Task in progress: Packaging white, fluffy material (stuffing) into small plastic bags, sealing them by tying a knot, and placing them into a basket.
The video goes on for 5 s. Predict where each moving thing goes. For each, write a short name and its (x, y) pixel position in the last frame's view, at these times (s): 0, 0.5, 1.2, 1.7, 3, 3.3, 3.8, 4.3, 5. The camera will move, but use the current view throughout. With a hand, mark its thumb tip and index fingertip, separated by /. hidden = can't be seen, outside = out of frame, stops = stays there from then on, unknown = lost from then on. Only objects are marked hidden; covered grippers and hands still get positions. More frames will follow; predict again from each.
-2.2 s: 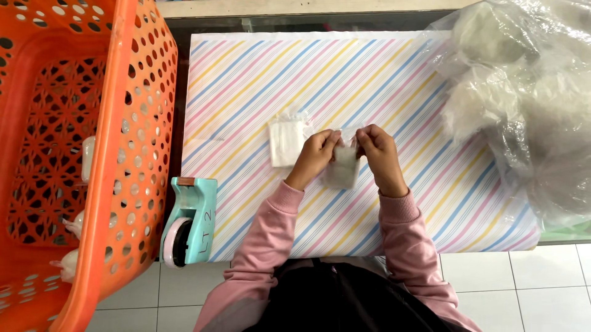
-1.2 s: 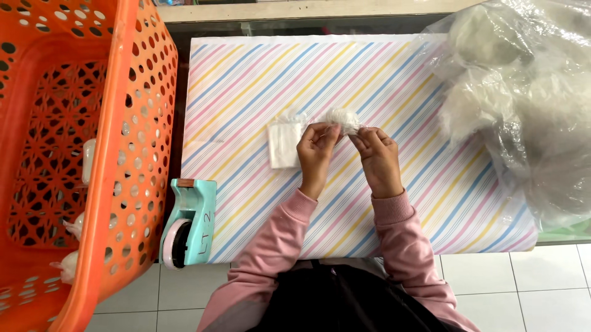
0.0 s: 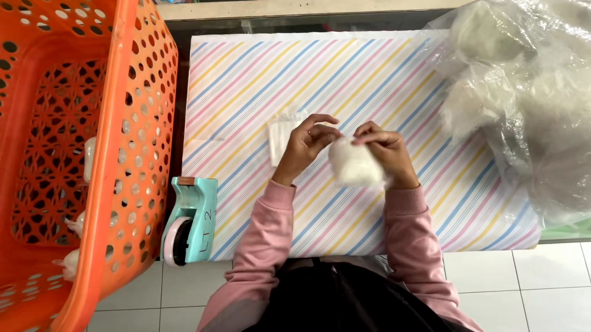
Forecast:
small plastic bag of white stuffing: (355, 163) (342, 152) (347, 96) (342, 162) (338, 146) (339, 155) (343, 155) (338, 155) (341, 161)
left hand: (335, 137)/(339, 125) (327, 129)/(335, 122) (328, 127)/(332, 125) (328, 131)/(330, 131) (343, 139)/(332, 131) (348, 146)/(351, 138) (350, 145)/(349, 138) (345, 137)/(345, 134) (349, 142)/(336, 139)
right hand: (355, 142)/(348, 145) (361, 129)/(355, 121) (359, 128)/(358, 122) (359, 133)/(353, 133) (349, 136)/(351, 133) (354, 134)/(356, 134) (353, 134)/(365, 131) (346, 141)/(355, 129) (356, 133)/(356, 133)

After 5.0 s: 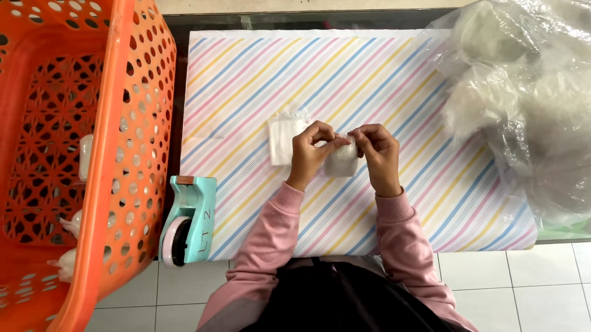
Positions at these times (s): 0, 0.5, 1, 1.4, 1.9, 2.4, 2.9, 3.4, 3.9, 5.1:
small plastic bag of white stuffing: (341, 160) (338, 156) (338, 161) (335, 163) (338, 162) (338, 161) (340, 163) (338, 163) (335, 165) (330, 169)
left hand: (349, 141)/(336, 138) (344, 135)/(348, 131) (346, 150)/(347, 141) (341, 141)/(339, 137) stops
right hand: (356, 132)/(356, 132) (351, 134)/(350, 133) (342, 143)/(356, 136) (338, 146)/(340, 137) (352, 136)/(352, 136) (344, 142)/(344, 135) (348, 138)/(347, 135) (347, 137)/(347, 132) (343, 143)/(342, 137) (335, 151)/(338, 148)

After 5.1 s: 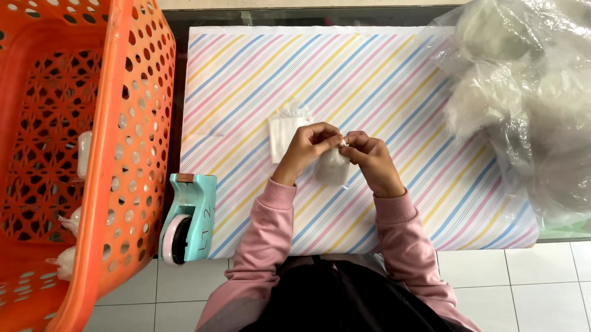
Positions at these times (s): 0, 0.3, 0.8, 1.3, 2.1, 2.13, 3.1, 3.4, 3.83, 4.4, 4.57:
right hand: (338, 148)/(340, 145) (339, 144)/(344, 140) (339, 144)/(340, 141) (341, 138)/(341, 139) (341, 144)/(343, 138) (342, 144)/(343, 137) (344, 148)/(346, 135) (348, 138)/(347, 134) (361, 135)/(359, 134) (354, 135)/(352, 128) (348, 140)/(351, 136)

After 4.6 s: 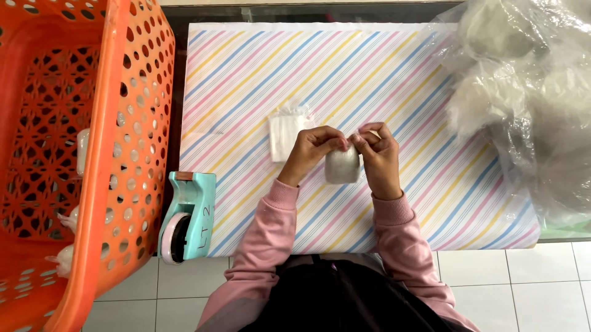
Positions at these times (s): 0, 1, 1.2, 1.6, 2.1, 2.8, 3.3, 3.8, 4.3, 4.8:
right hand: (349, 138)/(352, 135) (345, 150)/(351, 140) (345, 147)/(350, 134) (344, 144)/(345, 134) (353, 136)/(351, 136) (352, 137)/(355, 135) (350, 144)/(349, 140) (344, 154)/(345, 152) (347, 146)/(351, 140) (351, 142)/(345, 143)

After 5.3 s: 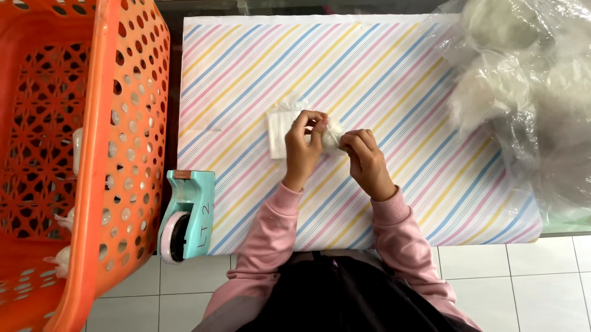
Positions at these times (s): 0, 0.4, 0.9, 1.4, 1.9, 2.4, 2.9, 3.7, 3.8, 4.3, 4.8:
small plastic bag of white stuffing: (332, 137) (331, 144) (333, 145) (332, 137) (342, 142) (339, 156) (335, 156) (325, 151) (326, 151) (339, 149) (336, 146)
left hand: (329, 118)/(324, 122) (333, 124)/(330, 124) (325, 117)/(320, 123) (329, 119)/(323, 123) (346, 134)/(346, 131) (344, 141)/(345, 135) (343, 134)/(339, 130) (327, 124)/(301, 131) (335, 125)/(311, 130) (347, 140)/(345, 133) (343, 135)/(345, 131)
right hand: (347, 140)/(346, 140) (346, 136)/(344, 134) (343, 139)/(338, 146) (343, 145)/(339, 151) (358, 131)/(357, 128) (351, 147)/(352, 138) (343, 149)/(344, 143) (336, 149)/(334, 150) (338, 147)/(338, 148) (350, 133)/(357, 128) (349, 133)/(352, 125)

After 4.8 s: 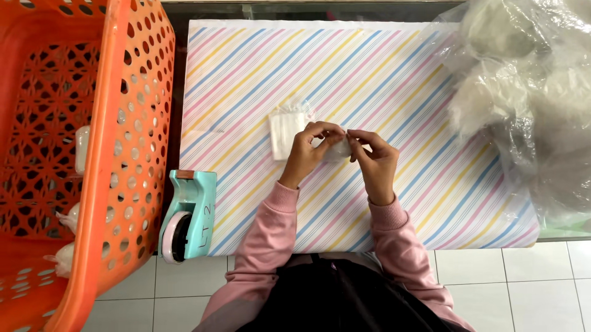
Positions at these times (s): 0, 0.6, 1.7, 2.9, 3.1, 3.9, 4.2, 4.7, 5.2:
left hand: (345, 137)/(346, 133) (345, 139)/(341, 134) (345, 146)/(345, 135) (348, 147)/(343, 139) (347, 147)/(340, 135) (344, 144)/(349, 138) (347, 147)/(348, 136) (348, 146)/(346, 138) (335, 156)/(337, 149)
right hand: (350, 135)/(353, 128) (351, 144)/(348, 138) (354, 138)/(351, 138) (353, 139)/(350, 138) (352, 142)/(350, 138) (349, 143)/(347, 138) (349, 142)/(347, 138) (350, 142)/(347, 141) (343, 151)/(340, 152)

